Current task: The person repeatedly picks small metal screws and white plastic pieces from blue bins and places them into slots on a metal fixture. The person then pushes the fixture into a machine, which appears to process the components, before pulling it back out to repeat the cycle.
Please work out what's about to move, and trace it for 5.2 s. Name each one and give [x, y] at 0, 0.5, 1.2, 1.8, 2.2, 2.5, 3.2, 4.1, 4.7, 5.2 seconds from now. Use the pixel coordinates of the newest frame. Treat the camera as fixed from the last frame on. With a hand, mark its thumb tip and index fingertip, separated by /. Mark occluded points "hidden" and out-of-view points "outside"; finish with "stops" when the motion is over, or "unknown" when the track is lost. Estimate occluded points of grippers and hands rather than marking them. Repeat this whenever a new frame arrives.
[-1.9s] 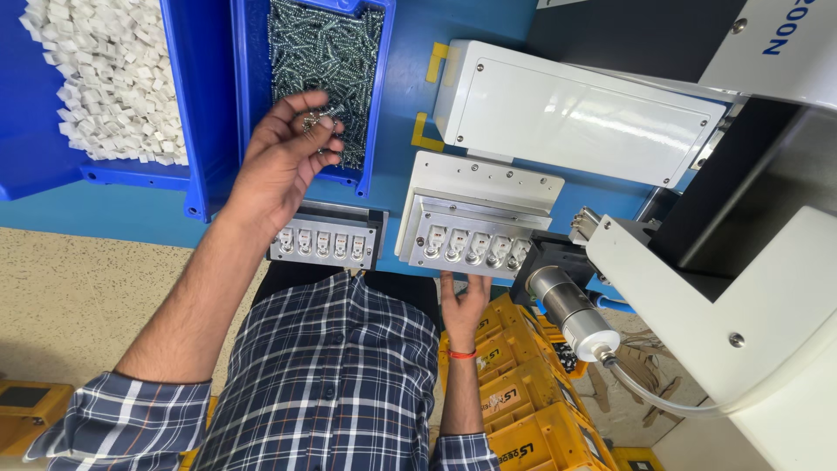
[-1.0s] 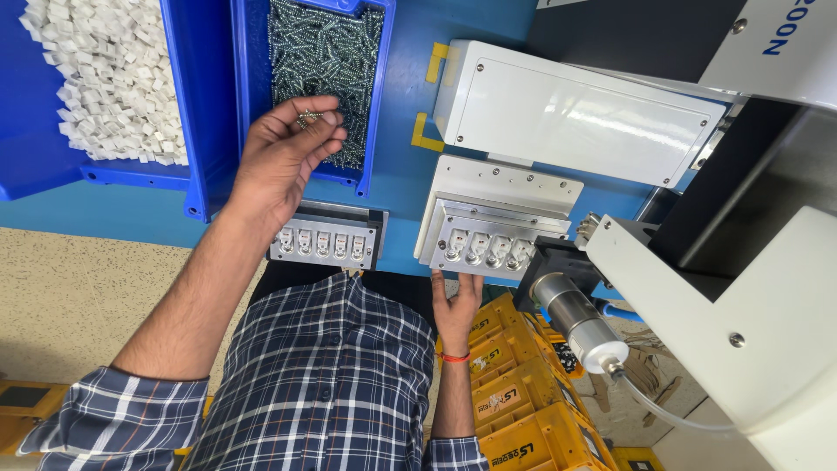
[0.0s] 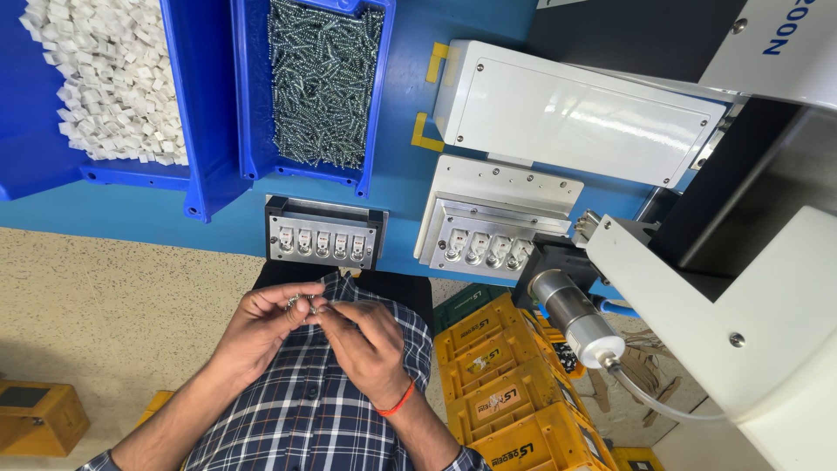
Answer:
bunch of small metal screws: [302, 302] [294, 308] [268, 299] [248, 288] [261, 299] [268, 303] [269, 287] [271, 297] [277, 278] [266, 271]
left hand: [304, 306]/[319, 288] [291, 314]/[302, 306] [265, 299]/[275, 294] [252, 291]/[254, 286] [267, 308]/[274, 295] [280, 319]/[292, 300] [277, 298]/[285, 288] [280, 303]/[292, 295] [271, 277]/[281, 283] [263, 267]/[274, 257]
right hand: [317, 322]/[321, 309] [308, 317]/[316, 307] [300, 317]/[306, 311] [367, 264]/[367, 255] [314, 298]/[313, 284] [290, 327]/[287, 315] [342, 279]/[348, 272] [289, 303]/[285, 291] [314, 273]/[319, 266] [327, 256]/[328, 250]

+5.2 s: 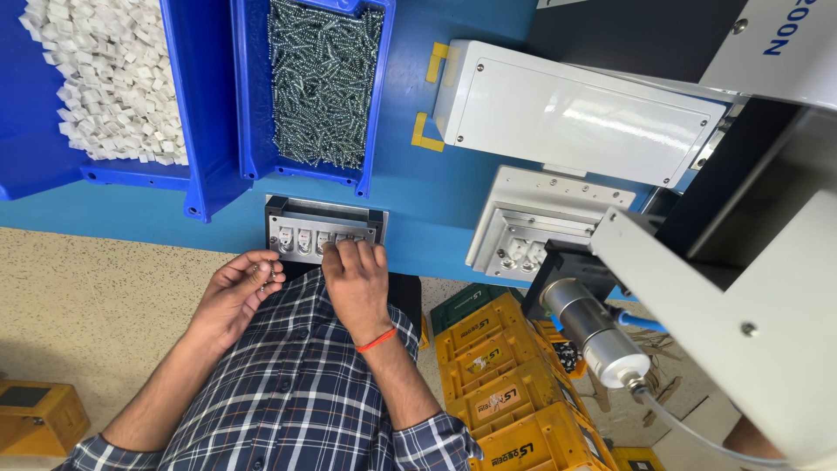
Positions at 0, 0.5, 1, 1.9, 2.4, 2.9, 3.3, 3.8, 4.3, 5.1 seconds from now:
bunch of small metal screws: [268, 271] [271, 275] [272, 276] [253, 277] [240, 277] [255, 277] [248, 280] [248, 283] [238, 277] [222, 267]
left hand: [264, 267]/[276, 257] [267, 263]/[278, 256] [267, 263]/[278, 255] [257, 280]/[270, 258] [250, 283]/[252, 270] [256, 286]/[260, 267] [252, 288]/[254, 271] [250, 293]/[250, 272] [249, 306]/[256, 284] [225, 275]/[228, 258]
right hand: [329, 256]/[329, 250] [324, 261]/[324, 252] [324, 257]/[324, 249] [305, 257]/[303, 247] [306, 254]/[307, 247] [309, 252]/[306, 240] [308, 255]/[305, 244] [289, 267]/[284, 250] [259, 312]/[257, 302] [284, 264]/[285, 254]

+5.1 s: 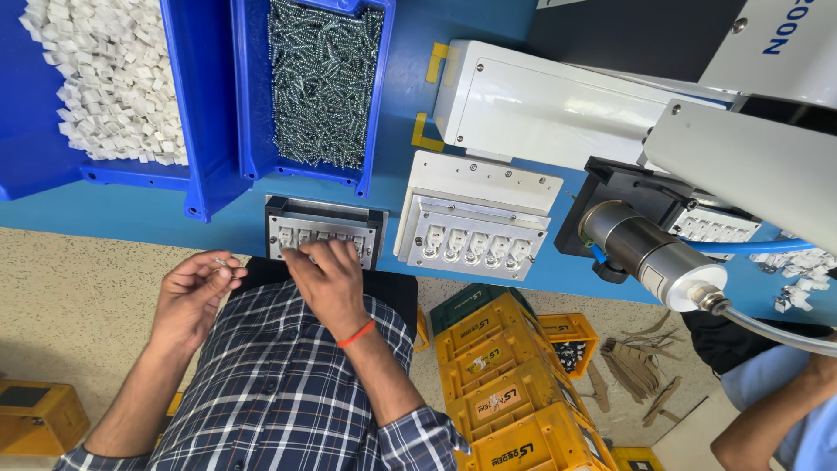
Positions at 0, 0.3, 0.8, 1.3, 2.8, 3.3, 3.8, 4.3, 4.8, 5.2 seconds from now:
handful of white plastic pieces: hidden hidden hidden hidden [236, 296] [244, 278] [84, 138] [204, 276] [255, 277] [279, 274]
left hand: [226, 274]/[228, 257] [217, 273]/[221, 256] [199, 274]/[152, 224] [201, 128]/[185, 111] [248, 299]/[268, 303] [244, 272]/[266, 264] [48, 94]/[89, 93] [205, 266]/[217, 261] [253, 269]/[276, 263] [277, 272]/[291, 272]
right hand: [285, 263]/[286, 253] [287, 248]/[283, 236] [336, 298]/[340, 289] [337, 304]/[341, 296] [256, 325]/[258, 289] [328, 284]/[329, 274] [367, 260]/[369, 249] [359, 252]/[361, 243] stops

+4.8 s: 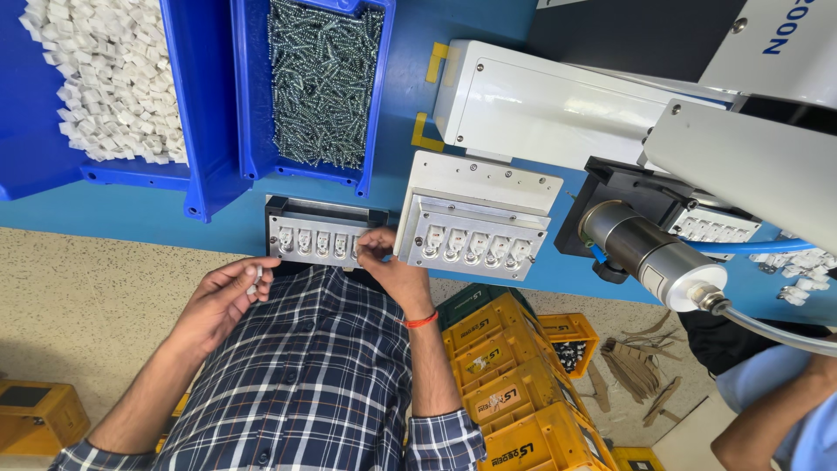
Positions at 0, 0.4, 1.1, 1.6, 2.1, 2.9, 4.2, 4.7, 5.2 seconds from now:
handful of white plastic pieces: [254, 277] [277, 275] [281, 274] [251, 270] [264, 272] [254, 272] [231, 272] [230, 265] [185, 260]
left hand: [252, 270]/[274, 264] [276, 272]/[289, 272] [279, 261]/[308, 258] [260, 277]/[268, 260] [274, 279]/[280, 266] [258, 272]/[273, 265] [224, 260]/[252, 254] [219, 258]/[248, 243] [175, 256]/[194, 233]
right hand: [359, 253]/[361, 244] [354, 252]/[360, 245] [346, 257]/[344, 245] [340, 251]/[339, 243] [305, 272]/[306, 257] [322, 244]/[322, 240] [302, 241]/[301, 235] [274, 261]/[271, 255] [261, 266]/[259, 252]

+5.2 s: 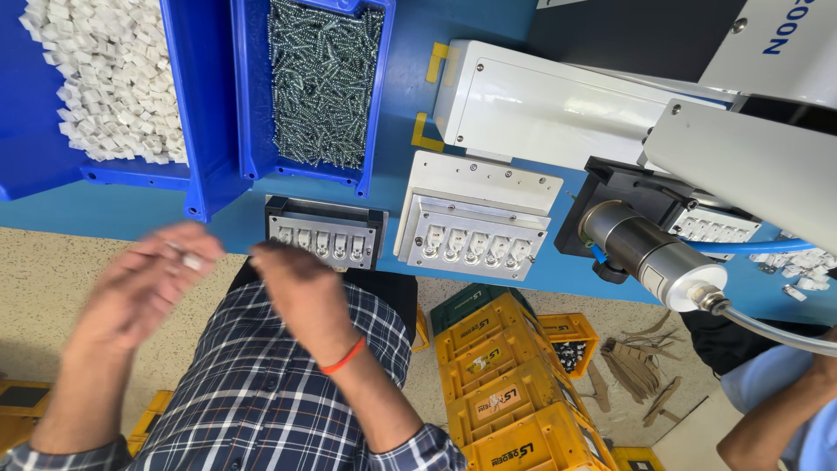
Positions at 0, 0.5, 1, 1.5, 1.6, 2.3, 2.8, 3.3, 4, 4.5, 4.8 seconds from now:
metal five-slot fixture plate: [324, 241] [324, 241] [324, 241] [324, 241] [324, 241] [324, 241] [324, 241] [315, 242] [617, 287] hidden hidden
metal five-slot fixture plate: [476, 245] [476, 245] [476, 245] [476, 245] [476, 245] [476, 245] [476, 245] [476, 245] [476, 245] [527, 268] [359, 294]
bunch of assembled white plastic parts: hidden hidden hidden [251, 245] [248, 248] [230, 265] [7, 237] hidden hidden hidden hidden
left hand: [178, 255]/[197, 233] [165, 234]/[165, 230] [259, 261]/[255, 238] [278, 278]/[274, 241] [311, 269]/[306, 244] [204, 247]/[227, 252] [143, 225]/[168, 215] [81, 217]/[95, 213] [465, 279]/[491, 227] [480, 254]/[505, 232] [331, 302]/[351, 258]
right hand: [263, 265]/[261, 251] [282, 243]/[281, 235] [282, 245]/[289, 231] [340, 268]/[349, 246] [342, 257]/[349, 238] [332, 273]/[340, 260] [435, 185]/[443, 169] [326, 241]/[320, 211] [629, 308]/[656, 279] [617, 256]/[634, 241] [608, 302]/[633, 278]

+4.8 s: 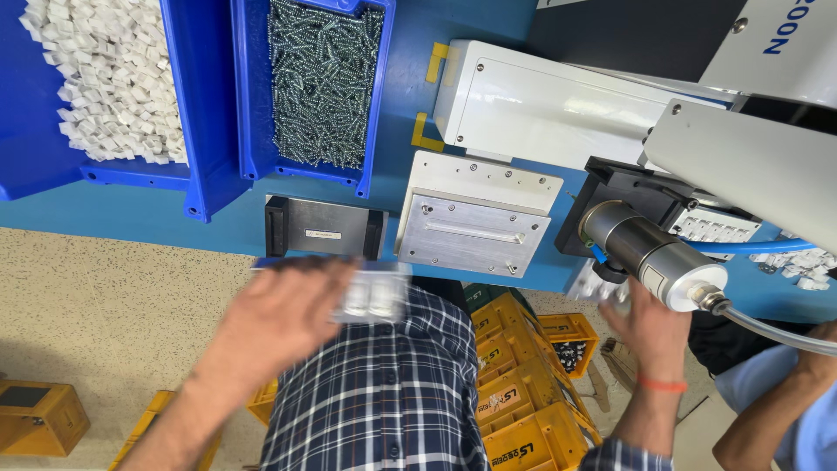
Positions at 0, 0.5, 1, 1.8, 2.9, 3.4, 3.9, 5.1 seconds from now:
metal five-slot fixture plate: [353, 290] [332, 244] [325, 239] stops
metal five-slot fixture plate: [599, 283] [475, 266] [468, 246] [477, 242] stops
bunch of small metal screws: hidden hidden hidden hidden [315, 124] [307, 123] [318, 259] [258, 270]
left hand: [326, 299]/[347, 255] [315, 262]/[332, 218] [375, 284]/[397, 273] [349, 291]/[325, 250] [301, 105]/[326, 130] [301, 119]/[315, 128] [316, 263]/[323, 264] [260, 278]/[270, 280]
right hand: [603, 300]/[628, 276] [485, 292]/[502, 238] [453, 281]/[476, 209] [647, 177]/[660, 170] [476, 305]/[479, 297] [423, 309]/[422, 303] [340, 307]/[357, 278] [360, 254]/[358, 248]

